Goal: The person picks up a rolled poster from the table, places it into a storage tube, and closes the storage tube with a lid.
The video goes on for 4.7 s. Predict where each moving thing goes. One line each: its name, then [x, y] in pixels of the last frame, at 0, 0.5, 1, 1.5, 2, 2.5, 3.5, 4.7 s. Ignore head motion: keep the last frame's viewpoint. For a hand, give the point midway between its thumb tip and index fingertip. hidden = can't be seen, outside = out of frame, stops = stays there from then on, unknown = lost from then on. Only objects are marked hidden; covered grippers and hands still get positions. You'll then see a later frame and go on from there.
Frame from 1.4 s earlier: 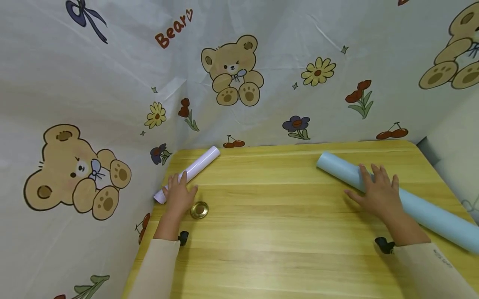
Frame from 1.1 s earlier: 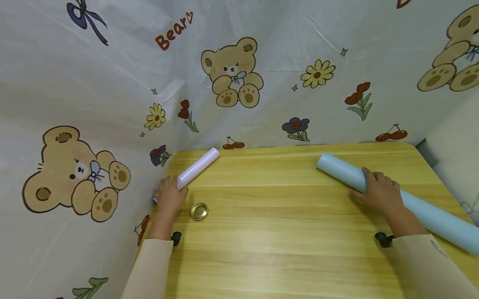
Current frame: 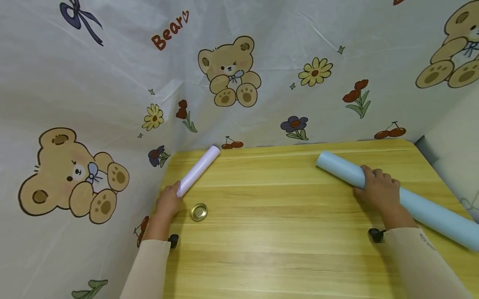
rolled lavender poster: [192, 176] [193, 177] [196, 173] [195, 171] [195, 175] [199, 179] [210, 183] [228, 189]
light blue storage tube: [397, 197] [397, 198] [396, 197] [394, 197] [394, 196] [394, 196] [391, 189] [383, 185]
left hand: [181, 190] [180, 191] [183, 190] [180, 185] [169, 184] [169, 187] [177, 187] [191, 188]
right hand: [363, 178] [363, 179] [364, 180] [363, 182] [360, 183] [361, 184] [357, 183] [349, 185]

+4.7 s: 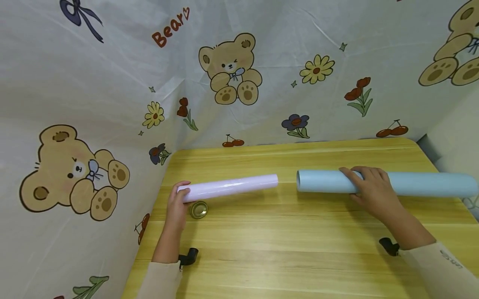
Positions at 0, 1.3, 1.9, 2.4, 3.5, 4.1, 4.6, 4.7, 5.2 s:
rolled lavender poster: [228, 187] [242, 191] [250, 191] [255, 189] [263, 189] [267, 189] [272, 190] stops
light blue storage tube: [385, 184] [372, 186] [371, 186] [370, 186] [367, 185] stops
left hand: [192, 186] [204, 187] [205, 186] [210, 185] [217, 189] [221, 189] [224, 189] stops
right hand: [350, 184] [339, 189] [338, 189] [337, 189] [335, 188] [333, 189] stops

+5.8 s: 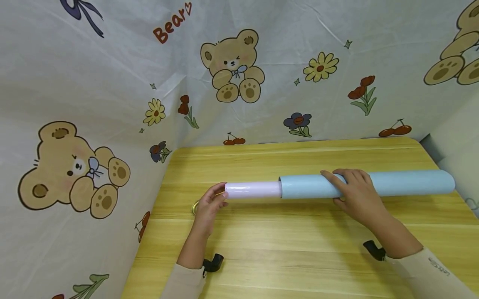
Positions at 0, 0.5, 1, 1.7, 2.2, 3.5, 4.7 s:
rolled lavender poster: [275, 189] [274, 190] [272, 190] [269, 191] [267, 191] [263, 193] [260, 194]
light blue storage tube: [367, 184] [366, 184] [365, 184] [362, 185] [360, 186] [356, 187] [351, 188]
left hand: [230, 189] [232, 190] [235, 190] [238, 192] [241, 193] [249, 194] [254, 195]
right hand: [332, 188] [332, 187] [330, 188] [327, 189] [326, 189] [323, 191] [318, 191]

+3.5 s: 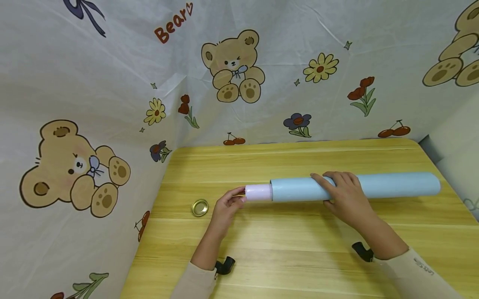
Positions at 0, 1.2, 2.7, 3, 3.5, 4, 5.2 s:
light blue storage tube: [356, 187] [350, 188] [345, 190] [344, 191] [344, 191] [342, 192] [347, 191]
left hand: [249, 194] [254, 195] [261, 198] [263, 198] [265, 199] [265, 200] [230, 195]
right hand: [322, 191] [318, 191] [313, 193] stops

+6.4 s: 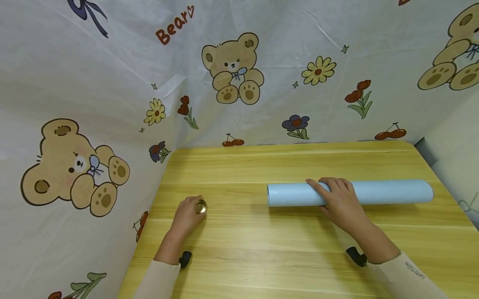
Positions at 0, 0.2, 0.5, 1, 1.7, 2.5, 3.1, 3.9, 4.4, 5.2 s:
light blue storage tube: [350, 193] [350, 193] [350, 193] [348, 193] [345, 194] [340, 194] [335, 196] [331, 197] [325, 203] [322, 205]
round gold lid: [200, 207] [200, 207] [200, 206] [203, 201] [221, 197] [238, 195] [248, 196] [250, 199] hidden hidden
left hand: [207, 205] [206, 206] [207, 205] [210, 198] [226, 194] [242, 194] [252, 195] [258, 196] [255, 191] [250, 193]
right hand: [318, 196] [317, 196] [317, 196] [316, 196] [314, 196] [310, 197] [305, 198] [302, 201] [293, 204] [285, 207]

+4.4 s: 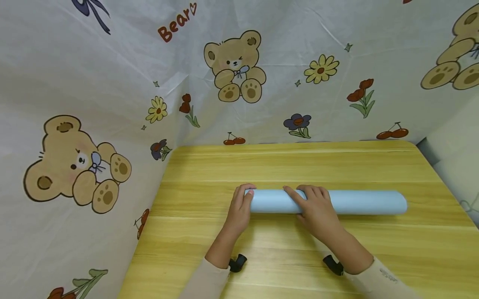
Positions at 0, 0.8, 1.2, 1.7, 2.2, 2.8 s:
light blue storage tube: [327, 202] [324, 204] [317, 203] [298, 192] [291, 192] [285, 195]
left hand: [257, 189] [251, 192] [246, 190] [227, 188] [221, 188] [215, 187]
right hand: [294, 203] [287, 206] [285, 204] [320, 182] [358, 176] [352, 186]

